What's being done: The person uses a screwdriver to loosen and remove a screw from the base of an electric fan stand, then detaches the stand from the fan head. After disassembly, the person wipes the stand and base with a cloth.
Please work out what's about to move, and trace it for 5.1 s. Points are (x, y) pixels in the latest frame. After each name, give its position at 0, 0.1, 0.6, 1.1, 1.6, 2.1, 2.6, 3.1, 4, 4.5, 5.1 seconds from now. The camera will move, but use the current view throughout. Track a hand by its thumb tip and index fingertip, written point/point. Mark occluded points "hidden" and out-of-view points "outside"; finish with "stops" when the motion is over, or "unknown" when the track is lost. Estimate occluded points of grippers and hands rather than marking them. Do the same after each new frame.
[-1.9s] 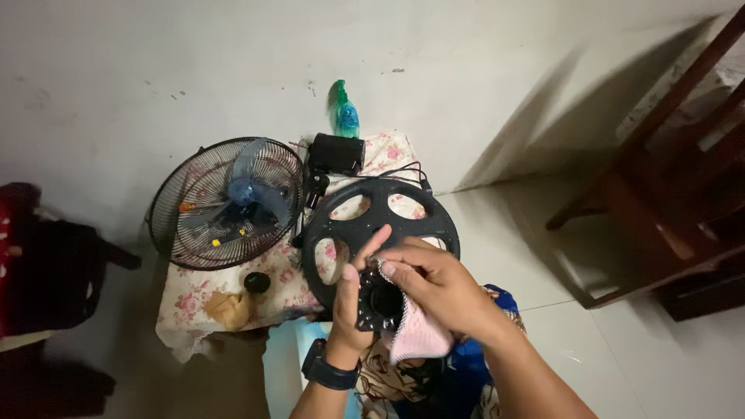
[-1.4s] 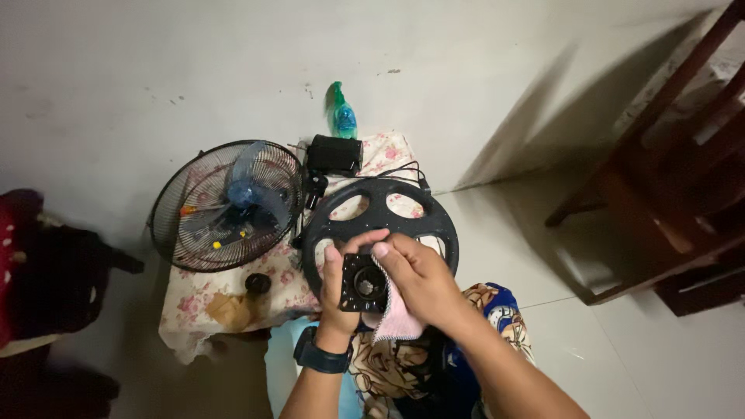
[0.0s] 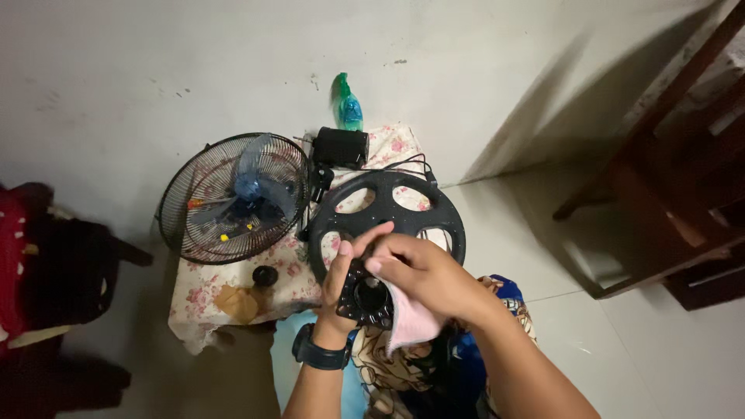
black fan stand tube: (368, 297) (367, 298) (369, 294) (350, 294) (310, 302) (306, 291) (308, 288) (377, 303) (346, 293) (349, 291) (369, 303)
pink cloth: (412, 321) (390, 318) (404, 339) (394, 300) (388, 309) (403, 356) (412, 357) (392, 382) (380, 352) (386, 357) (388, 351)
left hand: (340, 244)/(389, 229) (340, 242)/(388, 228) (346, 241)/(396, 237) (313, 249)/(365, 239) (232, 263)/(303, 252) (298, 305)/(334, 285) (305, 286)/(318, 267) (376, 321)/(392, 305) (340, 295)/(351, 276) (341, 305)/(374, 295) (367, 299)/(384, 289)
right hand: (368, 264)/(381, 276) (379, 271)/(378, 278) (385, 263)/(395, 279) (386, 270)/(379, 267) (375, 282)/(369, 283) (371, 296)/(371, 305) (399, 320)/(398, 327) (408, 323)/(402, 320) (383, 394)/(389, 348) (389, 376)/(386, 338) (393, 356)/(390, 329)

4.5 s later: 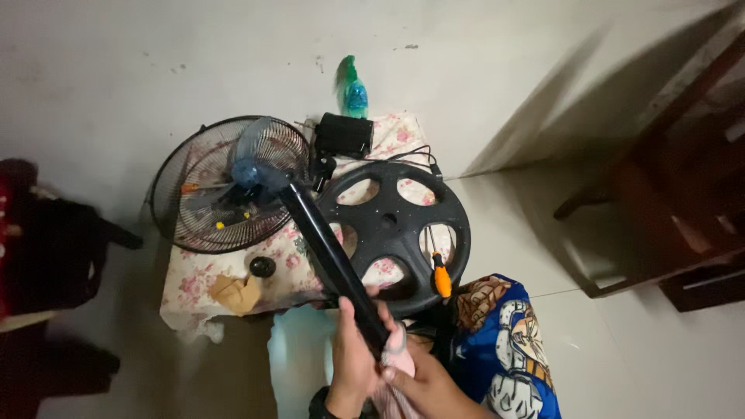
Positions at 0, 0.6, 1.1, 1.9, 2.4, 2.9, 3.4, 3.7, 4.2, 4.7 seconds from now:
black fan stand tube: (348, 286) (368, 299) (373, 301) (387, 311) (352, 310) (335, 318) (350, 315) (363, 318) (378, 314) (373, 310)
pink cloth: (397, 367) (397, 358) (412, 307) (392, 265) (372, 275) (332, 256) stops
left hand: (339, 301)/(373, 291) (367, 296)/(383, 285) (393, 313)/(388, 299) (400, 335)/(399, 324) (363, 307)/(355, 302) (329, 308)/(327, 297) (344, 302)/(346, 291) (359, 302)/(356, 287) (371, 305)/(365, 291) (363, 285)/(374, 277)
right hand: (387, 374)/(383, 335) (390, 353)/(388, 325) (415, 320)/(413, 291) (385, 249)/(378, 251) (377, 263)/(372, 275) (348, 253)/(363, 236) (398, 315)/(388, 306) (438, 315)/(430, 297) (395, 334)/(391, 314) (442, 308)/(434, 275)

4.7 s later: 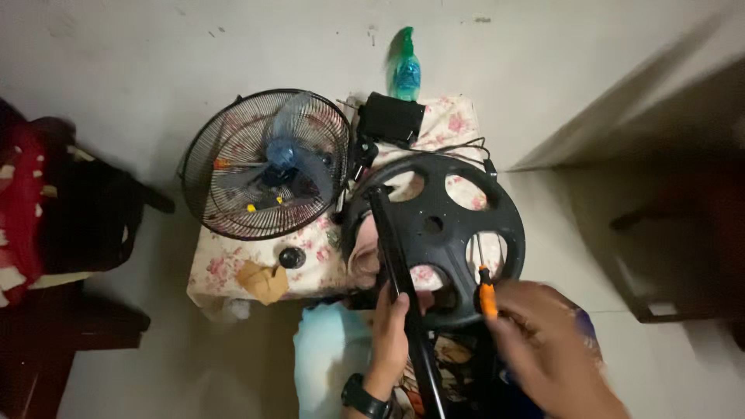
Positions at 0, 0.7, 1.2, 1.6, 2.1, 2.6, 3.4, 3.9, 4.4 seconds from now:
black fan stand tube: (406, 306) (588, 206) (510, 145) (477, 145) (472, 153) (466, 151) (463, 151) (457, 154) (457, 154)
left hand: (401, 283)/(412, 273) (418, 247)/(418, 235) (420, 245)/(407, 221) (420, 247)/(412, 222) (420, 245)/(415, 224) (419, 245)/(415, 226) (418, 244)/(413, 224) (358, 232)/(355, 219) (326, 244)/(323, 242)
right hand: (490, 322)/(486, 287) (525, 216)/(525, 205) (465, 175)/(474, 173) (448, 174)/(478, 170) (449, 183)/(474, 173) (445, 182)/(455, 165) (437, 182)/(459, 155) (470, 249)/(475, 233) (486, 274)/(492, 264)

